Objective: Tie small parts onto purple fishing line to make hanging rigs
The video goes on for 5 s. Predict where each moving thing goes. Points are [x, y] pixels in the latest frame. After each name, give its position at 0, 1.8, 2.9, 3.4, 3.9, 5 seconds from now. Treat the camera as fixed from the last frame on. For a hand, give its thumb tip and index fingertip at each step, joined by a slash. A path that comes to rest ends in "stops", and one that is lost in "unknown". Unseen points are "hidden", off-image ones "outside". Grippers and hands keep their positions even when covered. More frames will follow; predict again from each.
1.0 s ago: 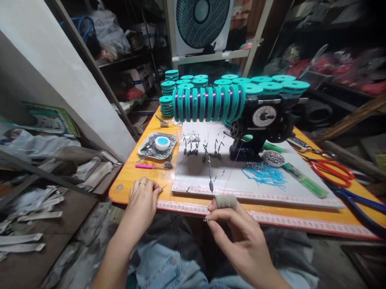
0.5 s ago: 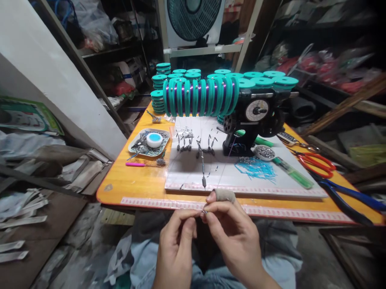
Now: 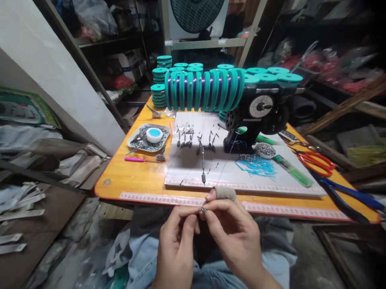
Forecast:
blue-handled pliers: [339, 194] outside [201, 244] [203, 241] [346, 193] [323, 189]
purple fishing line with small fittings: [202, 211] hidden [177, 234] [182, 229] [165, 228] [176, 204]
right hand: [206, 211]/[203, 211] [367, 202]/[368, 182] [208, 248]/[198, 260] [204, 249]/[198, 238] [321, 203]/[327, 184] [184, 181]/[177, 180]

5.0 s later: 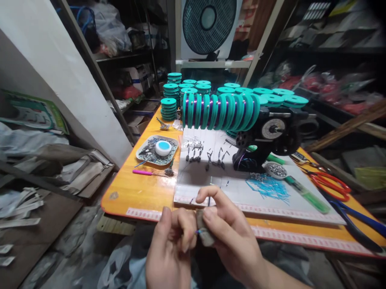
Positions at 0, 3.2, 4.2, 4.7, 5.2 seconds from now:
red-handled scissors: [326, 183] outside [240, 281] [240, 277] [242, 280]
purple fishing line with small fittings: [197, 232] [199, 266] [206, 279] [207, 285] [207, 287]
left hand: [167, 207]/[183, 250] [197, 262]/[197, 273] [200, 284]/[207, 288] [201, 287]/outside outside/[210, 288]
right hand: [204, 206]/[195, 204] outside/[229, 279] [206, 280]/[216, 255] [213, 274]/[215, 247] [212, 275]/[217, 250]

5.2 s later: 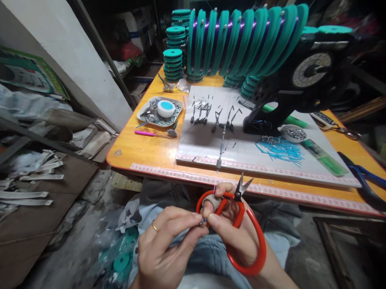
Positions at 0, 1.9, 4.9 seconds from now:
red-handled scissors: [238, 221] [342, 173] [364, 144]
purple fishing line with small fittings: [204, 222] [198, 203] [230, 189]
left hand: [200, 225]/[206, 221] [195, 206]/[199, 207] [225, 186]/[227, 190]
right hand: [210, 213]/[217, 197] [322, 175]/[346, 156] [283, 152]/[277, 153]

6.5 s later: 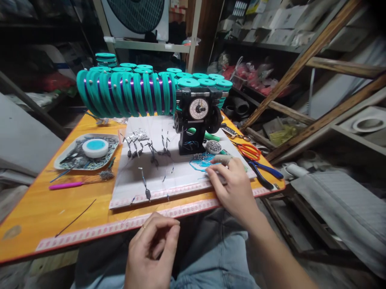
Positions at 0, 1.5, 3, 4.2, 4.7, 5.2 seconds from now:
purple fishing line with small fittings: [179, 223] [180, 211] [165, 235] [166, 237] [165, 237] [165, 240]
left hand: [177, 226]/[177, 229] [178, 212]/[175, 208] [161, 239]/[163, 242] [160, 239]/[165, 238] [159, 240]/[166, 243] [157, 242]/[165, 246]
right hand: [209, 171]/[206, 173] [195, 192]/[190, 194] [173, 227]/[174, 223] [166, 232]/[172, 215] [165, 234]/[172, 216] [167, 237]/[173, 215]

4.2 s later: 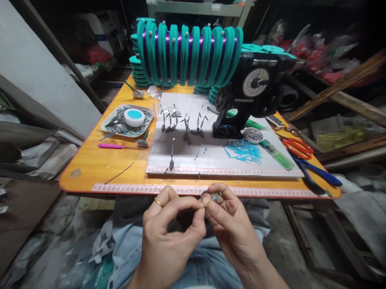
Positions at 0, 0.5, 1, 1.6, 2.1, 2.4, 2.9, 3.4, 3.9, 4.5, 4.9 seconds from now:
purple fishing line with small fittings: [203, 207] [203, 208] [201, 210] [201, 210] [201, 211] [200, 212] [190, 215] [195, 211] [199, 213] stops
left hand: [195, 208]/[203, 209] [194, 209]/[203, 212] [194, 209]/[203, 215] [192, 210]/[201, 216] [191, 212]/[201, 216] [192, 211]/[200, 212] [190, 212]/[194, 208] [187, 216]/[193, 214] [189, 212]/[197, 220] stops
right hand: [207, 203]/[210, 190] [206, 204]/[209, 191] [204, 208]/[209, 191] [203, 208]/[209, 189] [204, 210]/[210, 190] [205, 209]/[213, 187] [202, 204]/[209, 188] [203, 206]/[209, 191] [206, 207]/[208, 191] [200, 210]/[205, 193] [200, 211]/[206, 194]

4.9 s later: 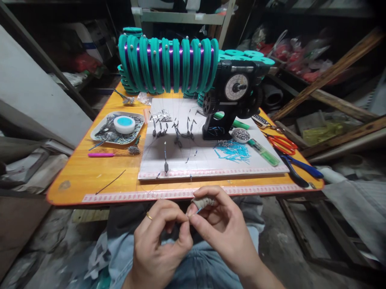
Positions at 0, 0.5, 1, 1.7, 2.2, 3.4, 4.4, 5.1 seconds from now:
purple fishing line with small fittings: [188, 218] [193, 209] [190, 202] [187, 196] [184, 202] [193, 208] [195, 214] [192, 217]
thin blue tube: [195, 213] [190, 218] [186, 223] [168, 221] [184, 232] hidden [197, 214] [197, 216]
left hand: [181, 218]/[186, 225] [181, 217]/[192, 214] [183, 205]/[190, 204] [183, 198]/[187, 199] [184, 201]/[191, 200] [189, 214]/[196, 213] [188, 218]/[196, 220] [187, 218]/[193, 220]
right hand: [190, 214]/[195, 196] [192, 213]/[196, 185] [240, 152]/[233, 144] [249, 127]/[246, 128] [191, 235]/[180, 214] [198, 208]/[193, 210] [192, 220]/[201, 197] [201, 212]/[201, 216]

